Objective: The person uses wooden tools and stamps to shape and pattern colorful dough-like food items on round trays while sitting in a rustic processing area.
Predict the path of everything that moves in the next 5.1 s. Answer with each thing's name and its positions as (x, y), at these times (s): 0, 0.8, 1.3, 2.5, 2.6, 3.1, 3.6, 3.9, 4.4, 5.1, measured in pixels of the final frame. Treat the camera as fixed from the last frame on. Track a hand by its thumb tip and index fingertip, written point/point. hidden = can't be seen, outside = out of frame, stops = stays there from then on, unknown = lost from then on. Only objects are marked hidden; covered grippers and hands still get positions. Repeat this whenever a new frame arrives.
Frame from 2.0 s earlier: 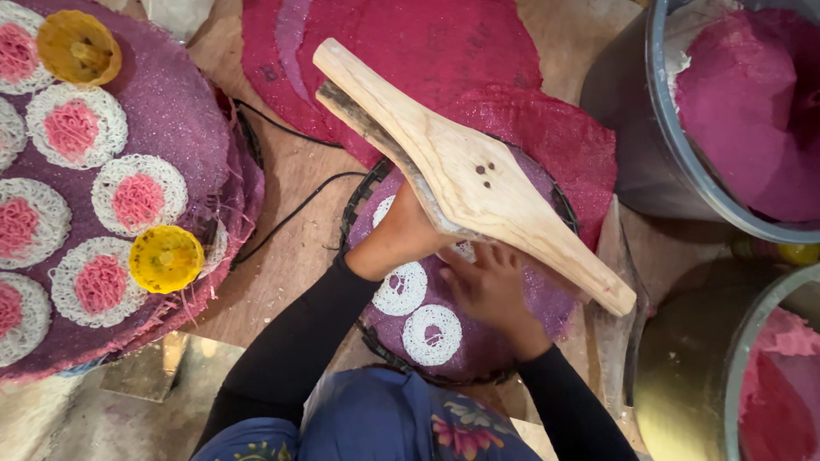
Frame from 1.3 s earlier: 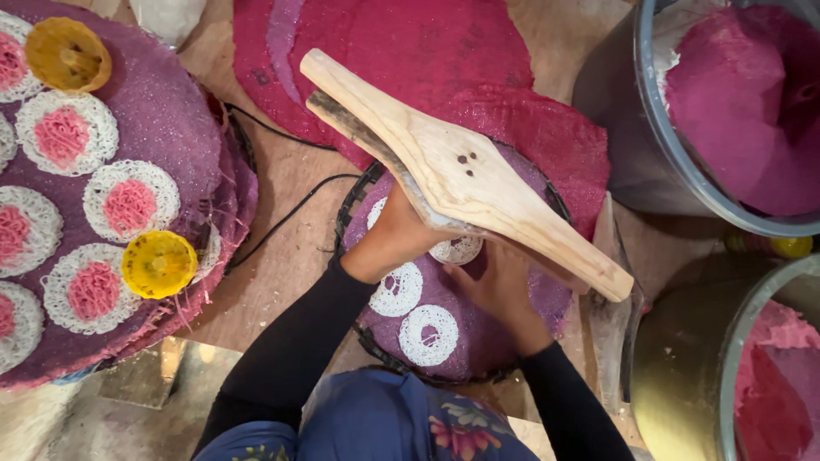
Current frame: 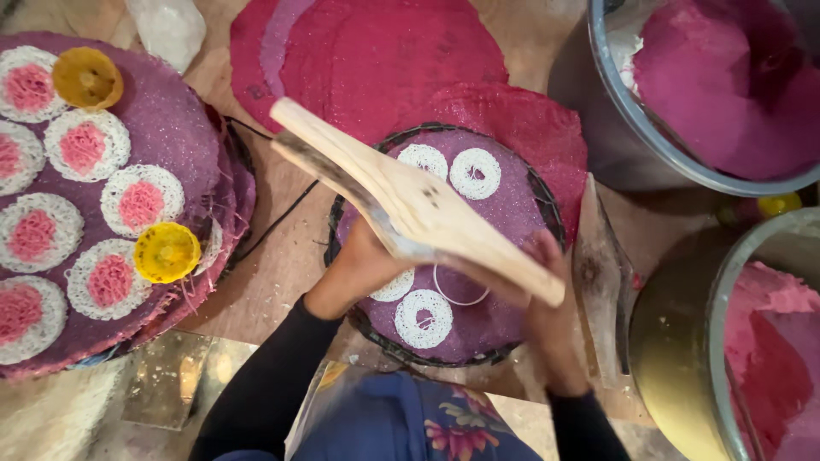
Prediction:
wooden press plunger with handles: (429, 207) (637, 160) (653, 254) (541, 313) (553, 359) (769, 263) (486, 157) (508, 137) (465, 135) (493, 111)
wooden press body with brass barrel: (400, 238) (591, 161) (599, 245) (427, 351) (428, 328) (421, 337) (526, 323) (589, 256) (545, 227) (526, 222)
wooden-handled dough knife: (664, 129) (664, 129) (664, 129) hidden hidden hidden hidden (670, 103) (725, 48) (777, 119)
left hand: (435, 257)/(427, 210) (379, 347)/(338, 308) (327, 232)/(319, 225) (436, 313)/(429, 289) (418, 338)/(417, 307) (433, 366)/(444, 326) (481, 288)/(487, 270) (509, 233)/(497, 206) (470, 211)/(462, 192) (540, 176)/(524, 147)
right hand: (519, 270)/(521, 237) (557, 208)/(558, 203) (554, 282)/(559, 270) (504, 289)/(543, 261) (495, 346)/(532, 331) (673, 222)/(695, 178) (702, 80)/(701, 82) (668, 114)/(681, 92) (680, 48)/(682, 53) (800, 138)/(795, 122)

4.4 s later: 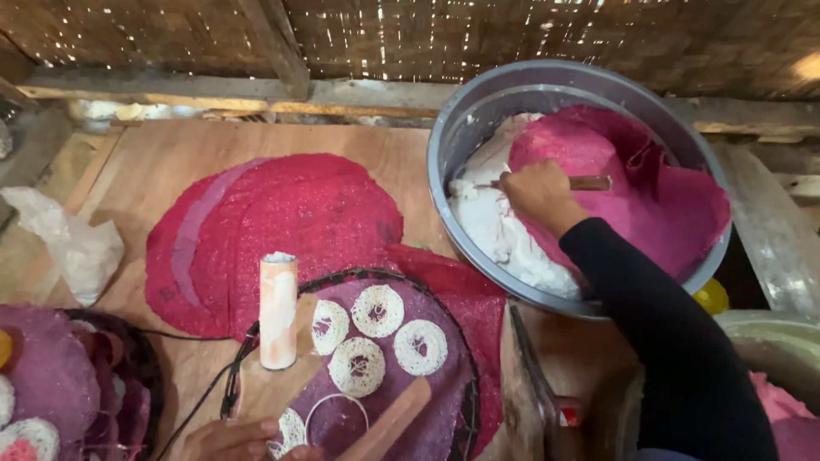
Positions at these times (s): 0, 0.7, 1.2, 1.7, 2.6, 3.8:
wooden press plunger with handles: (278, 361) (199, 416) outside (124, 396) outside outside
wooden press body with brass barrel: (382, 433) outside outside (217, 449) outside outside
wooden-handled dough knife: (545, 183) (536, 305) outside outside (481, 324) (399, 442)
left hand: (301, 435)/(267, 435) (277, 455)/(232, 448) outside (219, 423)/(190, 406) outside outside
right hand: (510, 188)/(515, 190) (567, 311)/(567, 287) outside outside (471, 312)/(475, 289) outside

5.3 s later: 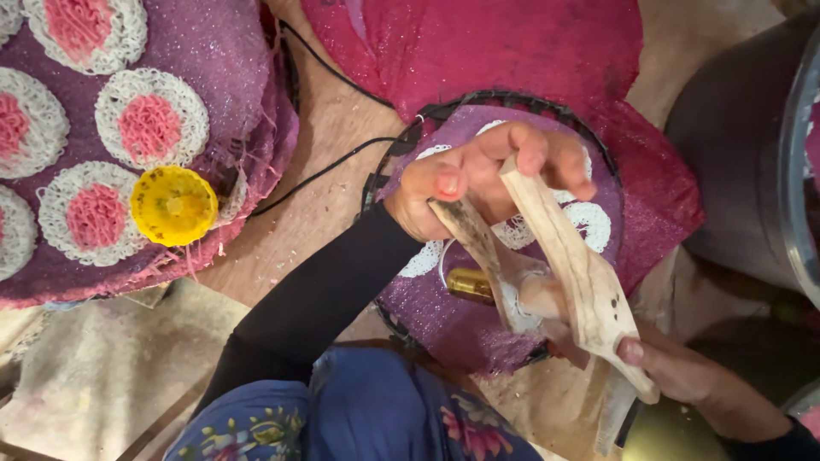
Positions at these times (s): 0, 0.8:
wooden press plunger with handles: (589, 295) (551, 298)
wooden press body with brass barrel: (515, 288) (490, 288)
left hand: (451, 184)/(516, 178) (434, 167)/(455, 195)
right hand: (630, 343)/(562, 316) (580, 342)/(555, 336)

